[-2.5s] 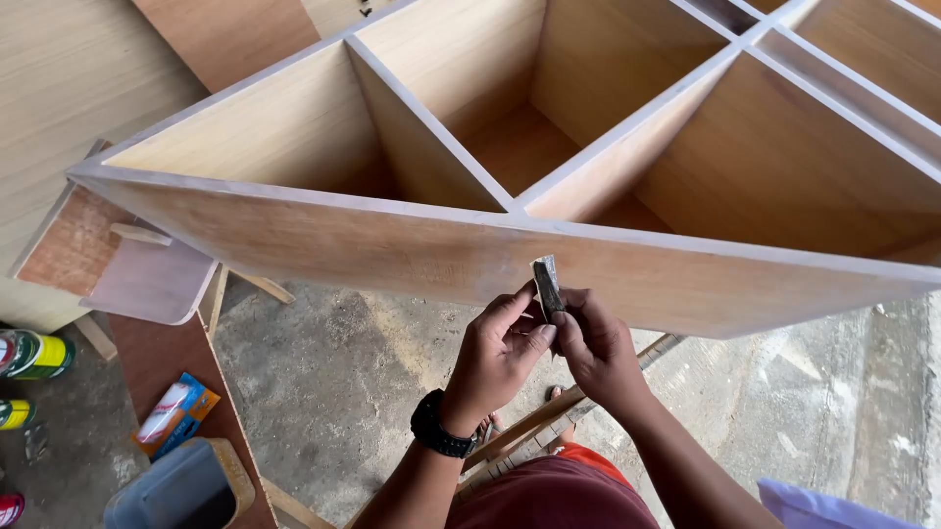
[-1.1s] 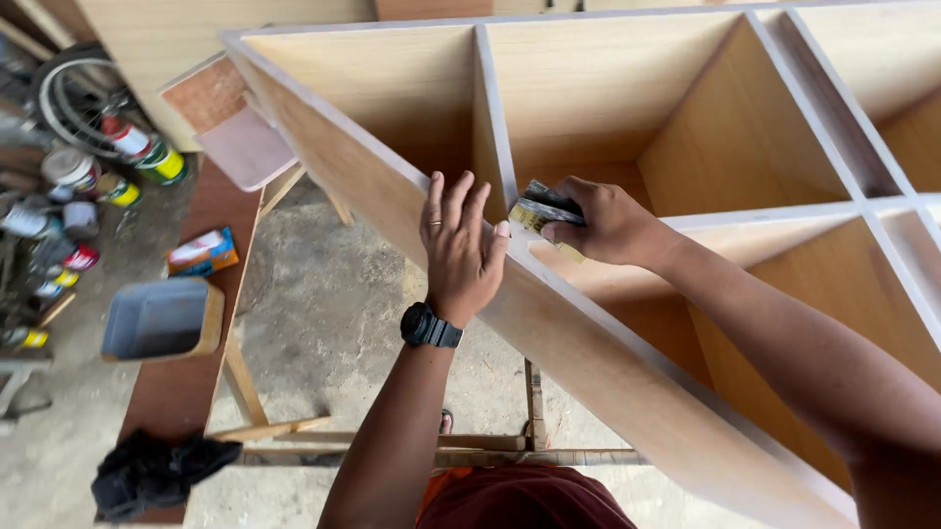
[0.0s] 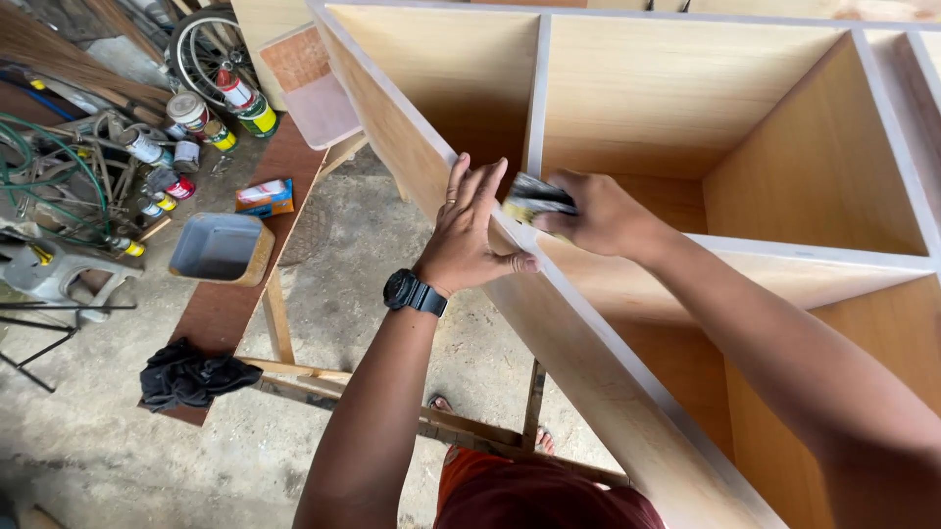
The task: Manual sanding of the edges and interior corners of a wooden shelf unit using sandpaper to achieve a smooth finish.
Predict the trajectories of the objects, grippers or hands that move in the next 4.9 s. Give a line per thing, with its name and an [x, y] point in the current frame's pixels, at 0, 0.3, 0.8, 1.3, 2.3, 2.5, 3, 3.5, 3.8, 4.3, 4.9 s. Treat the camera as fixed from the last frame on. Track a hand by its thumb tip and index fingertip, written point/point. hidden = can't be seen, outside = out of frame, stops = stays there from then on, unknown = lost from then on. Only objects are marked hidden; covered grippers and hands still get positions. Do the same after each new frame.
folded gray sandpaper: [538, 198] [544, 201] [552, 201] [526, 196] [551, 204] [532, 197] [538, 201] [548, 203] [544, 203] [523, 200] [538, 217]
right hand: [544, 227]/[548, 205] [550, 228]/[554, 207] [554, 230]/[559, 207] [531, 222]/[535, 199] [561, 230]/[569, 216] [540, 225]/[547, 209] [545, 227]/[554, 209] [554, 233]/[562, 215] [551, 231]/[558, 215] [525, 227]/[532, 203] [545, 240]/[556, 213]

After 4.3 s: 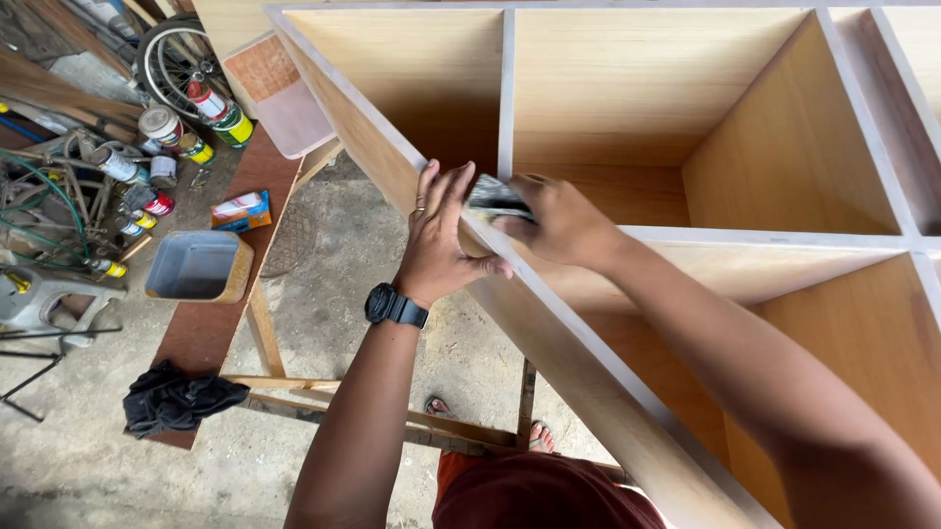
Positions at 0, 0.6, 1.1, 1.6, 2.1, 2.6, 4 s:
folded gray sandpaper: [498, 200] [516, 216] [521, 212] [543, 160] [554, 211] [562, 202] [524, 210]
right hand: [503, 227]/[508, 202] [525, 238]/[534, 211] [531, 239]/[542, 212] [542, 183]/[557, 122] [546, 253]/[545, 202] [567, 218]/[555, 199] [522, 211]/[542, 231]

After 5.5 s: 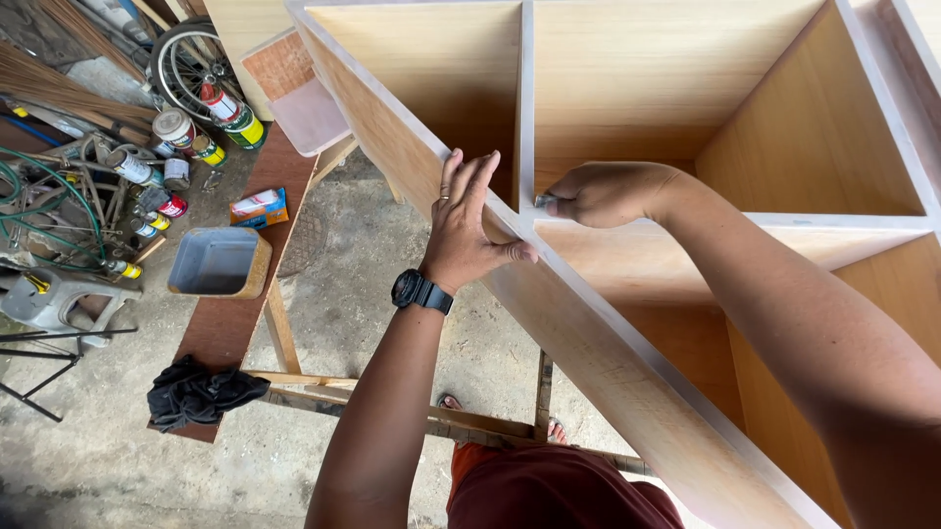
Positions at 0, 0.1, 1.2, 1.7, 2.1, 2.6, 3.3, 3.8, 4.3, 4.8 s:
folded gray sandpaper: [547, 201] [555, 190] [549, 204] [558, 201] [565, 200] [579, 202] [546, 199] [546, 204] [552, 210] [593, 183]
right hand: [545, 206]/[555, 214] [550, 199]/[564, 209] [546, 210]/[562, 223] [559, 207]/[568, 217] [569, 207]/[579, 216] [582, 207]/[585, 218] [546, 209]/[565, 217] [546, 210]/[564, 228] [559, 219]/[545, 208] [608, 184]/[596, 183]

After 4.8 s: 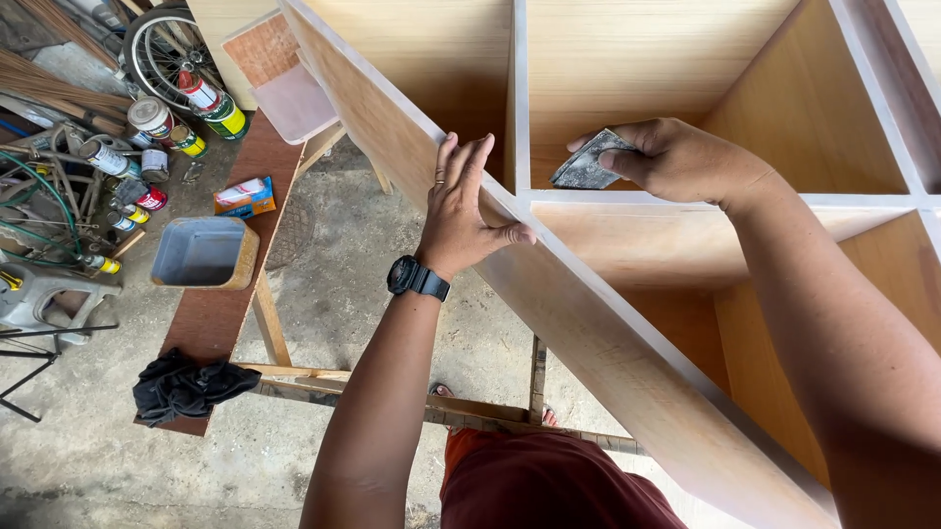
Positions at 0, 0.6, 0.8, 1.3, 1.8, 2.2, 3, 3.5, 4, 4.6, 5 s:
folded gray sandpaper: [591, 162] [564, 185] [560, 184] [548, 185] [581, 152] [587, 127] [571, 172] [549, 180] stops
right hand: [607, 163]/[594, 163] [560, 199]/[546, 194] [569, 194]/[549, 188] [567, 181]/[528, 180] [595, 144]/[561, 144] [617, 127]/[605, 117] [580, 184]/[584, 183] [563, 189]/[568, 197] [572, 184]/[557, 193] [580, 176]/[545, 188] [583, 178]/[544, 189]

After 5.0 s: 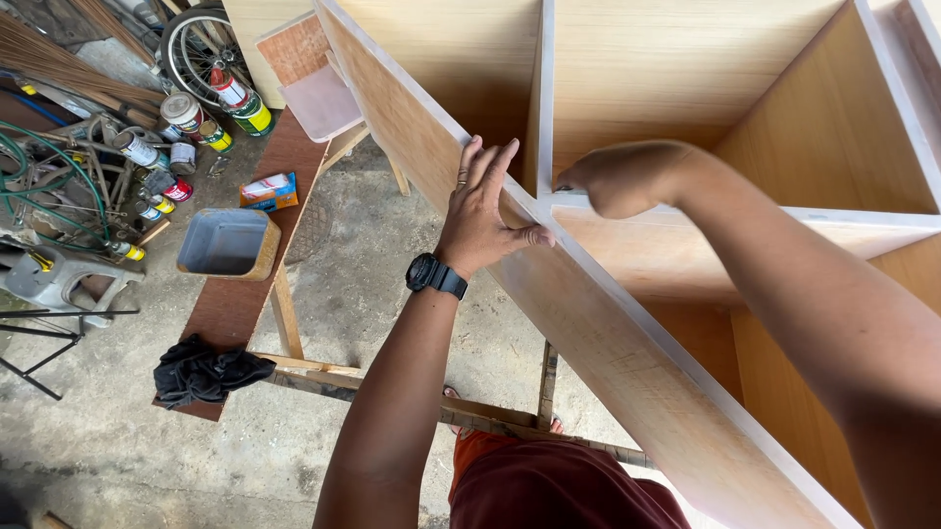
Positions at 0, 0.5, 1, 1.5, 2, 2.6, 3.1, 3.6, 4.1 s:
folded gray sandpaper: [570, 190] [581, 189] [607, 190] [570, 192] [809, 203] [862, 209] [880, 205] [900, 209] [878, 201]
right hand: [606, 182]/[566, 192] [628, 185]/[570, 190] [652, 183]/[599, 195] [618, 192]/[559, 195] [879, 215]/[798, 229] [930, 228]/[848, 213] [934, 226]/[864, 211] outside/[885, 211] [939, 220]/[849, 194]

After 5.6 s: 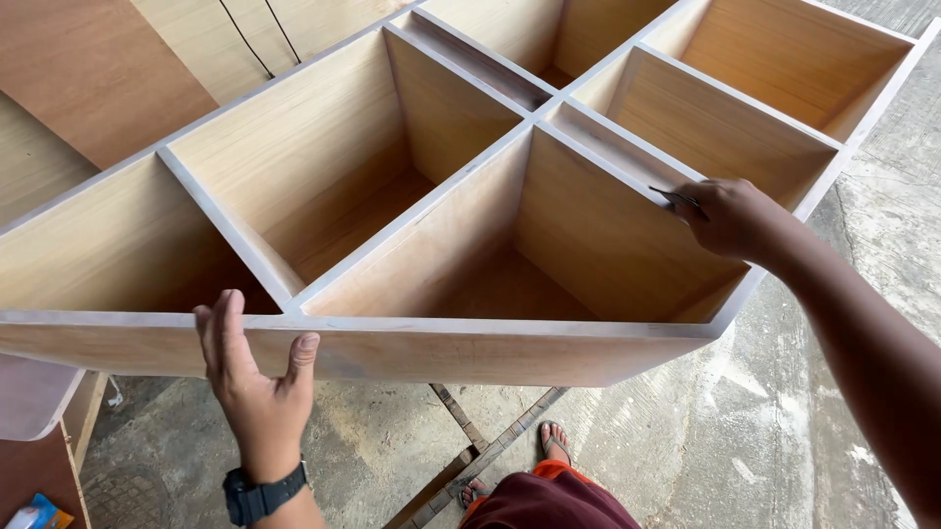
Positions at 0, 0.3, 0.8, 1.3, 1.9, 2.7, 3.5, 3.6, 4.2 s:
folded gray sandpaper: [676, 200] [675, 189] [545, 112] [657, 192] [548, 123] [557, 124] [689, 203] [689, 208] [580, 144]
left hand: [320, 334]/[234, 292] [522, 286]/[490, 239] [557, 253]/[517, 233] [559, 256]/[518, 238] [552, 253]/[516, 237] [552, 255]/[514, 240] [539, 260]/[502, 248] [543, 257]/[509, 245] [670, 266]/[621, 244]
right hand: [676, 204]/[678, 210] [678, 207]/[701, 205] [553, 124]/[567, 132] [661, 197]/[675, 208] [554, 122]/[565, 134] [559, 127]/[569, 136] [701, 219]/[720, 226] [700, 223]/[719, 232] [607, 160]/[607, 175]

